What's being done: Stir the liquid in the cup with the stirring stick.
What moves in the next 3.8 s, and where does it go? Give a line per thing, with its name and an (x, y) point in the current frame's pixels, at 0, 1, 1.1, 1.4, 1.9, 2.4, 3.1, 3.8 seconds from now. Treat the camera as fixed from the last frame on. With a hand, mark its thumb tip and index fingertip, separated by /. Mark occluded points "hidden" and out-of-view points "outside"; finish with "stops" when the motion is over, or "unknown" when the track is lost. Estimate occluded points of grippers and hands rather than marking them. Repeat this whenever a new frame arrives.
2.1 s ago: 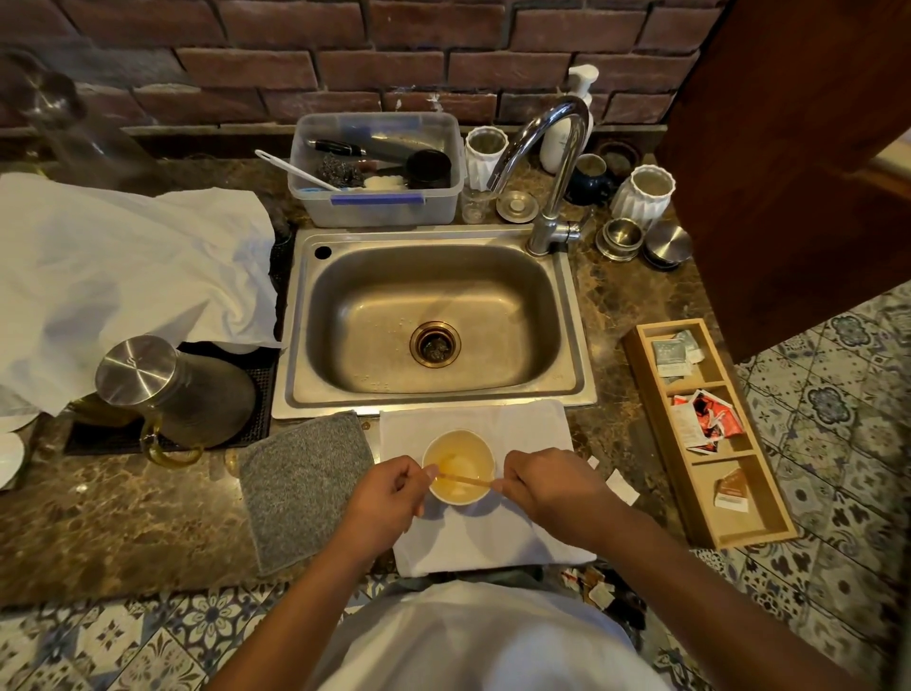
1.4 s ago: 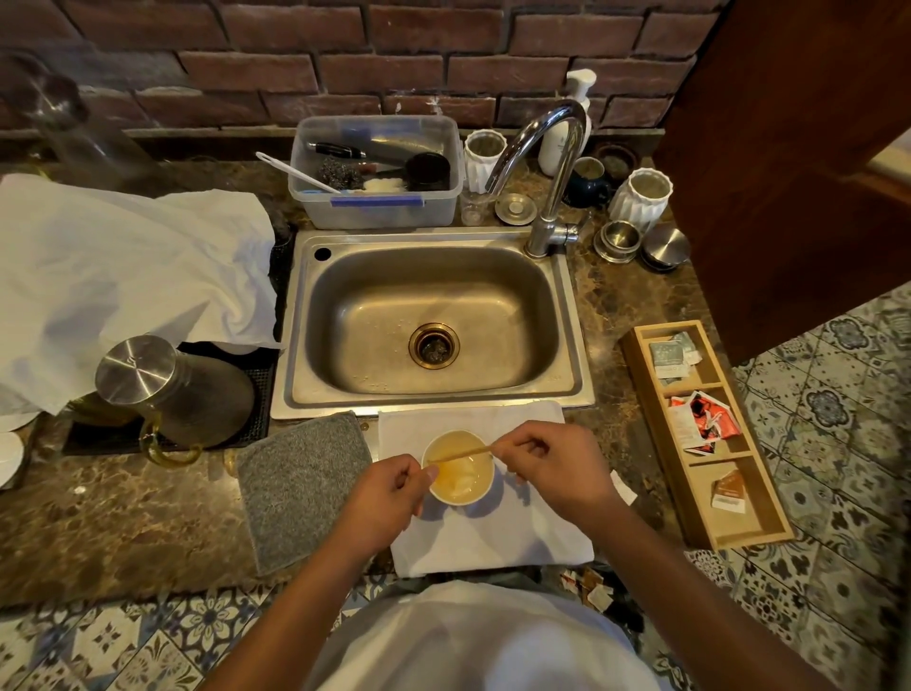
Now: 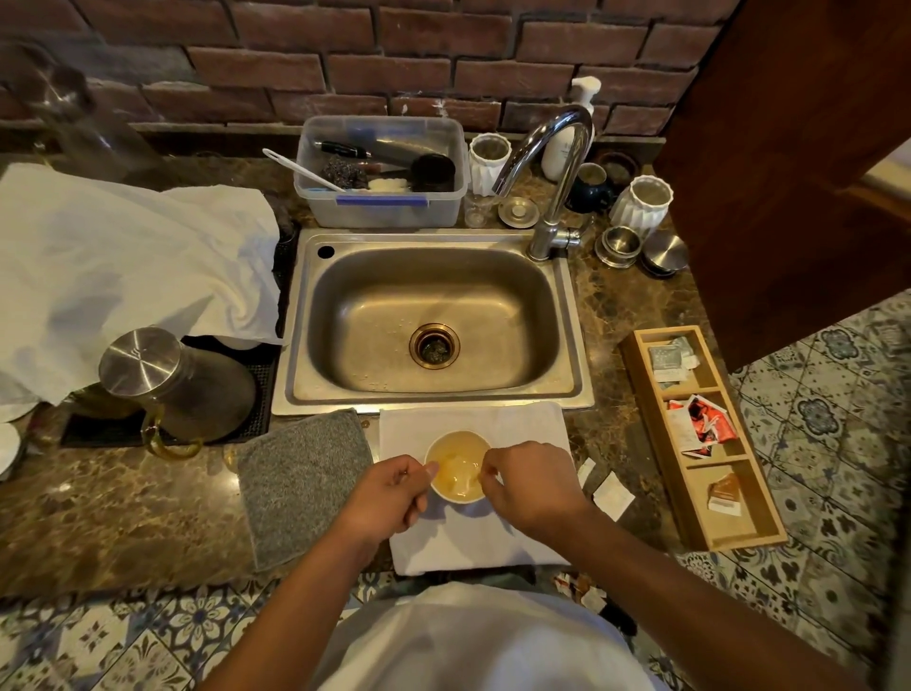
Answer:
wooden stirring stick: (478, 474) (457, 480) (457, 466) (473, 471) (467, 464) (468, 481) (459, 484) (467, 484)
right hand: (476, 463)/(479, 456) (456, 467)/(463, 464) (462, 453)/(465, 451) (464, 472)/(478, 446) (462, 467)/(476, 435) (473, 469)/(481, 470) (459, 474)/(470, 469) (464, 478)/(473, 461)

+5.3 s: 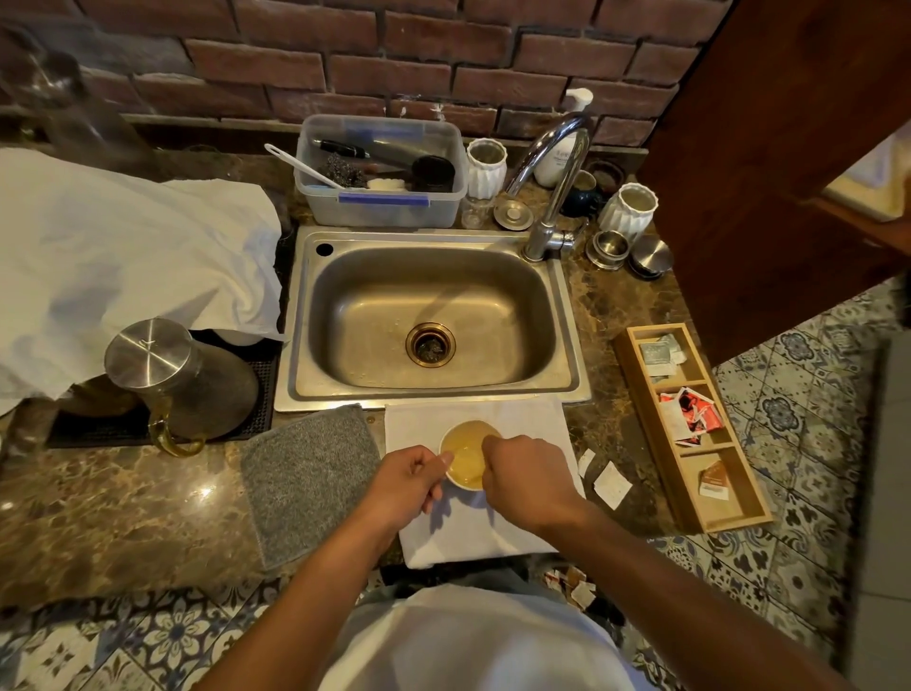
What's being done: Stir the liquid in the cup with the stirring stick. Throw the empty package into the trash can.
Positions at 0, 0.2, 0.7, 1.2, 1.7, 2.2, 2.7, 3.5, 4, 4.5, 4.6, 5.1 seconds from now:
wooden stirring stick: hidden (472, 457) (476, 463) (485, 461) (528, 454) (552, 478) (592, 413) (541, 454) (548, 470) stops
left hand: (450, 453)/(444, 481) (450, 452)/(444, 481) (450, 453)/(444, 481) (449, 455)/(442, 483) (446, 457)/(439, 489) (445, 454)/(442, 486) (445, 456)/(442, 486) (444, 456)/(442, 484) (451, 454)/(446, 478) (580, 419)/(578, 393) (598, 429)/(601, 400) (596, 469)/(599, 445)
right hand: (479, 469)/(485, 446) (469, 463)/(480, 433) (477, 466)/(487, 444) (520, 442)/(522, 449) (571, 457)/(574, 472) (587, 485)/(600, 507) (622, 438)/(621, 455) (561, 487)/(568, 511) (570, 482)/(582, 507) (618, 475)/(627, 466) (614, 482)/(628, 469) (614, 490)/(633, 474)

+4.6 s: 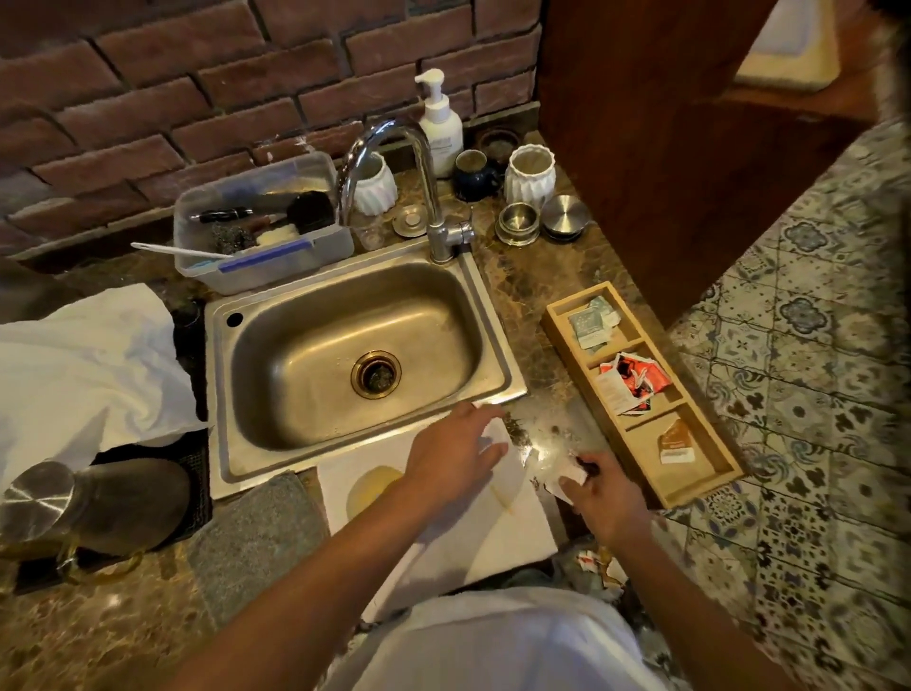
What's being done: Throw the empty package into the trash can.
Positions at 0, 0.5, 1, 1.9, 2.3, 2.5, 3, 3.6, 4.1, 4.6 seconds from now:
empty white sachet: (565, 477) (568, 477) (569, 476) (595, 470) (597, 465) (609, 499) (715, 675) outside (727, 669) (657, 633)
torn white sachet strip: (531, 462) (531, 462) (530, 454) (528, 440) (523, 457) (528, 480) (624, 622) (703, 656) (666, 594) (622, 575)
left hand: (506, 439)/(507, 405) (537, 470)/(540, 441) (531, 462)/(528, 456) (520, 424)/(520, 429) (519, 445)/(520, 456) (512, 467)/(524, 479) (612, 609)/(622, 625) (698, 652)/(703, 659) (669, 593)/(665, 597) (625, 568)/(618, 575)
right hand: (560, 478)/(578, 457) (565, 485)/(585, 461) (564, 486)/(584, 471) (587, 478)/(592, 491) (581, 472)/(587, 479) (587, 507)/(581, 505) (697, 690)/outside outside (723, 675)/outside (654, 637)/(648, 646)

